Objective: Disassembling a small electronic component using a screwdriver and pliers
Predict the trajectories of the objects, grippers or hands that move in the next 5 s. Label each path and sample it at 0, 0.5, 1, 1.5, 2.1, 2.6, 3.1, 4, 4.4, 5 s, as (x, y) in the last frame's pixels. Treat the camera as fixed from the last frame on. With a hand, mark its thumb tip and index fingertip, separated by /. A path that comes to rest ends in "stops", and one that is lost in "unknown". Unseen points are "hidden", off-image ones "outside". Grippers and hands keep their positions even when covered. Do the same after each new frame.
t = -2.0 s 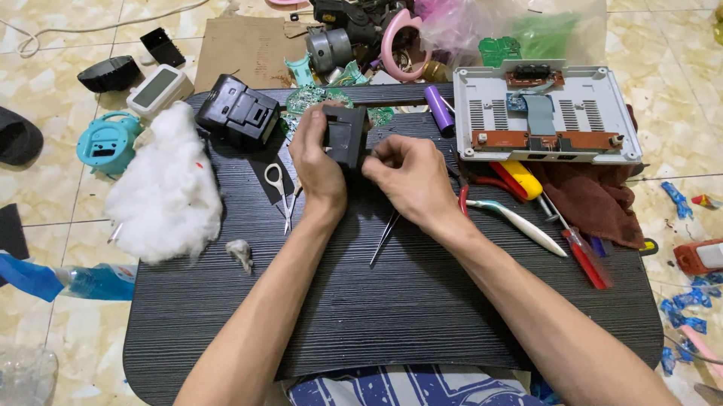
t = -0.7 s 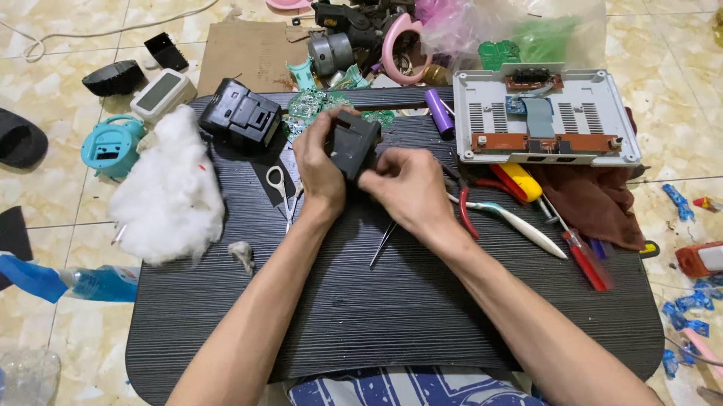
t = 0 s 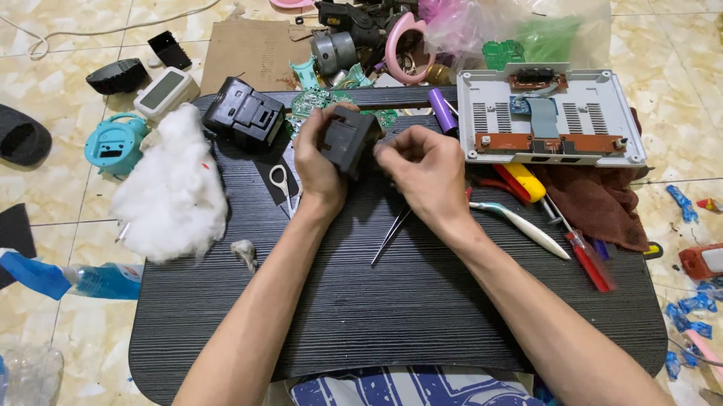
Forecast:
hollow black plastic housing: (350, 142) (346, 139) (361, 134) (353, 136) (346, 146) (362, 143) (341, 142) (334, 142) (329, 137) (360, 148)
dirty dark gray cotton wad: (381, 143) hidden hidden hidden hidden hidden hidden (389, 149) (389, 150) (391, 158)
left hand: (321, 109)/(361, 105) (305, 98)/(359, 98) (349, 99)/(362, 92) (314, 114)/(344, 87) (326, 106)/(351, 122) (333, 101)/(376, 113) (307, 103)/(347, 102) (314, 123)/(347, 100) (311, 122)/(341, 99) (343, 123)/(345, 122)
right hand: (381, 155)/(385, 158) (368, 170)/(369, 158) (370, 166)/(367, 152) (381, 160)/(376, 151) (380, 169)/(375, 160) (400, 155)/(397, 146) (384, 162)/(381, 153) (393, 157)/(394, 144) (394, 156)/(392, 148) (389, 159)/(390, 151)

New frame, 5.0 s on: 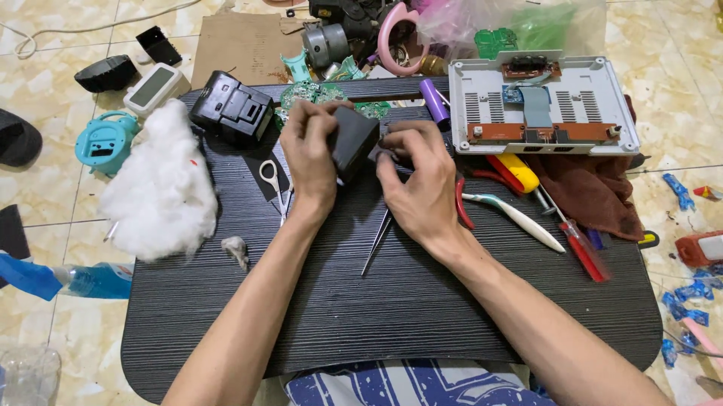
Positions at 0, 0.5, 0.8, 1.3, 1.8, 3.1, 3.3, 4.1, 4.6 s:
red-handled pliers: (461, 188) (461, 188) (456, 181) (452, 174) (451, 179) (408, 178) (404, 177) (383, 173) (377, 167)
left hand: (334, 117)/(337, 116) (363, 117)/(360, 132) (364, 123)/(359, 139) (335, 109)/(343, 142) (298, 100)/(338, 130) (280, 111)/(347, 116) (289, 111)/(336, 109) (384, 205)/(364, 119) (387, 193)/(368, 112)
right hand: (383, 153)/(383, 145) (369, 154)/(375, 134) (417, 169)/(412, 158) (449, 192)/(452, 168) (453, 189)/(453, 182) (403, 181)/(396, 160) (395, 181)/(392, 163) (389, 179)/(381, 181) (383, 157)/(391, 201)

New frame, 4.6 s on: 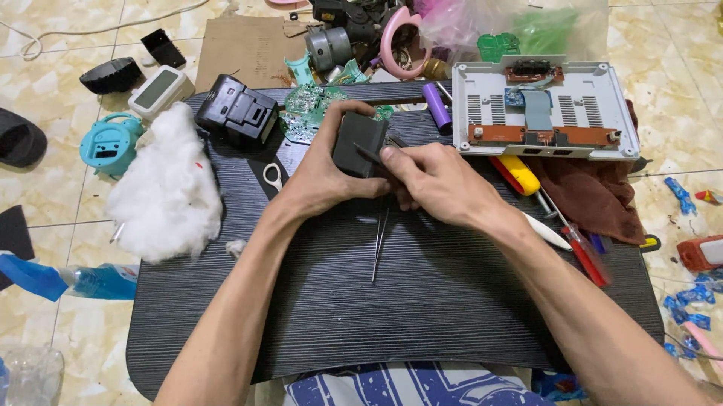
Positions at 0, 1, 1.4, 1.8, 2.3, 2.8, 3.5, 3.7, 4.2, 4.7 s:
hollow black plastic housing: (359, 145) (352, 140) (352, 137) (354, 138) (326, 125) (317, 123) (318, 116) (317, 116) (329, 118) (342, 111)
red-handled pliers: (382, 164) (368, 155) (369, 148) (371, 147) (397, 154) (416, 164) (436, 166) stops
small white-handled scissors: (276, 179) (276, 179) (276, 179) (276, 179) (276, 179) (295, 190) (318, 204) (340, 197) (384, 166) (370, 158)
left hand: (391, 190)/(373, 109) (380, 171)/(357, 110) (386, 163)/(353, 109) (386, 163)/(353, 112) (362, 131)/(321, 98) (339, 114)/(310, 86) (313, 88)/(301, 80) (314, 90)/(300, 86) (315, 103)/(296, 102) (316, 107)/(319, 117)
right hand: (387, 154)/(395, 198) (377, 155)/(390, 181) (377, 150)/(388, 176) (375, 149)/(383, 174) (398, 159)/(399, 168) (390, 190)/(382, 166) (343, 219)/(347, 209) (354, 209)/(354, 201) (383, 170)/(381, 165) (365, 181)/(365, 173)

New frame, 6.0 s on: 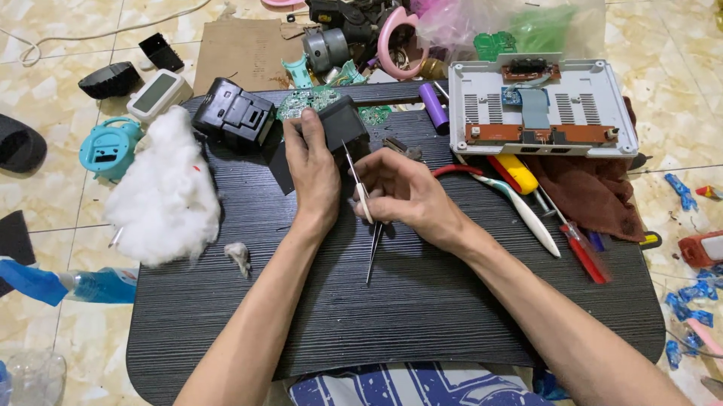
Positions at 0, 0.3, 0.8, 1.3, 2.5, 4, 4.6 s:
hollow black plastic housing: (339, 129) (336, 129) (347, 135) (356, 141) stops
small white-handled scissors: (359, 186) (357, 186) (361, 184) (366, 188) (370, 188) stops
left hand: (312, 112)/(324, 129) (310, 111)/(323, 128) (326, 115)/(333, 134) (338, 122)/(339, 146) (335, 119)/(336, 144) (340, 123)/(336, 140) (338, 123)/(332, 137)
right hand: (359, 211)/(353, 175) (357, 215)/(353, 177) (357, 203)/(353, 183) (360, 199)/(354, 191) (364, 194)/(352, 182) (370, 213)/(355, 185) (375, 209)/(359, 187)

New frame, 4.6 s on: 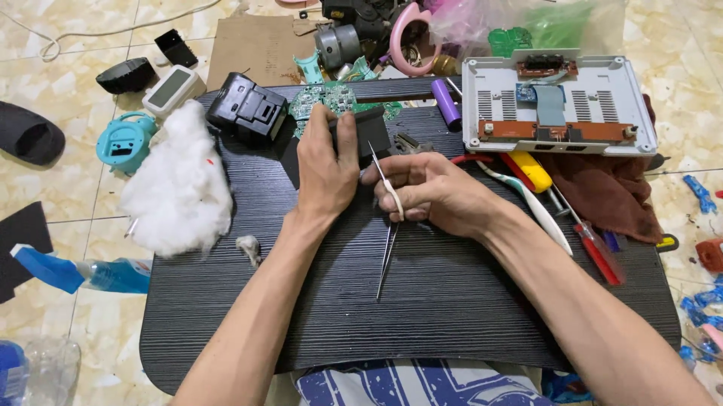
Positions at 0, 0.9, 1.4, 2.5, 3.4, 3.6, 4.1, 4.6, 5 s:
hollow black plastic housing: (365, 135) (338, 122) (339, 122) (346, 118) (382, 126) (390, 120) (379, 153) (376, 161) (384, 146)
small white-handled scissors: (385, 184) (395, 172) (373, 180) (372, 182) (378, 187) stops
left hand: (348, 116)/(342, 130) (305, 108)/(319, 131) (311, 110)/(321, 112) (372, 136)/(320, 121) (389, 164)/(365, 98) (405, 171)/(367, 95) (393, 189)/(386, 125) (386, 191)/(375, 140) (351, 171)/(331, 114)
right hand: (384, 204)/(368, 181) (395, 184)/(399, 149) (382, 194)/(379, 180) (375, 171)/(374, 162) (386, 158)/(407, 106) (393, 148)/(411, 104) (374, 181)/(384, 130) (374, 184)/(382, 141) (383, 174)/(392, 127)

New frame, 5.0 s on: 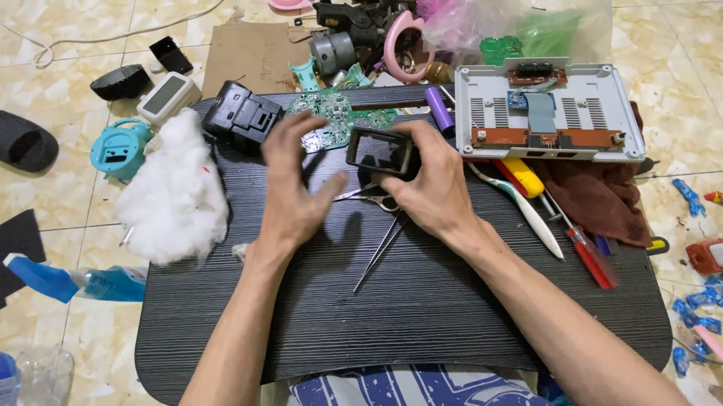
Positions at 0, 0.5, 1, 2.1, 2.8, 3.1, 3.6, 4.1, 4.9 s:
hollow black plastic housing: (380, 151) (387, 128) (384, 128) (376, 111) (264, 105) (280, 113) stops
black camera flash unit: (242, 117) (249, 113) (333, 119) (323, 116) (309, 118) (368, 124) (381, 119) (381, 126) (394, 120)
left hand: (347, 176)/(326, 119) (282, 140)/(221, 91) (358, 145)/(299, 102) (356, 136)/(293, 113) (350, 132)/(284, 108) (396, 159)/(350, 115) (405, 145)/(362, 105) (395, 136)/(358, 107) (394, 141)/(367, 96)
right hand: (380, 178)/(388, 132) (390, 147)/(408, 94) (368, 158)/(387, 106) (375, 141)/(370, 127) (355, 136)/(336, 89) (407, 166)/(397, 108) (402, 164)/(415, 100) (371, 157)/(410, 104) (388, 144)/(420, 102)

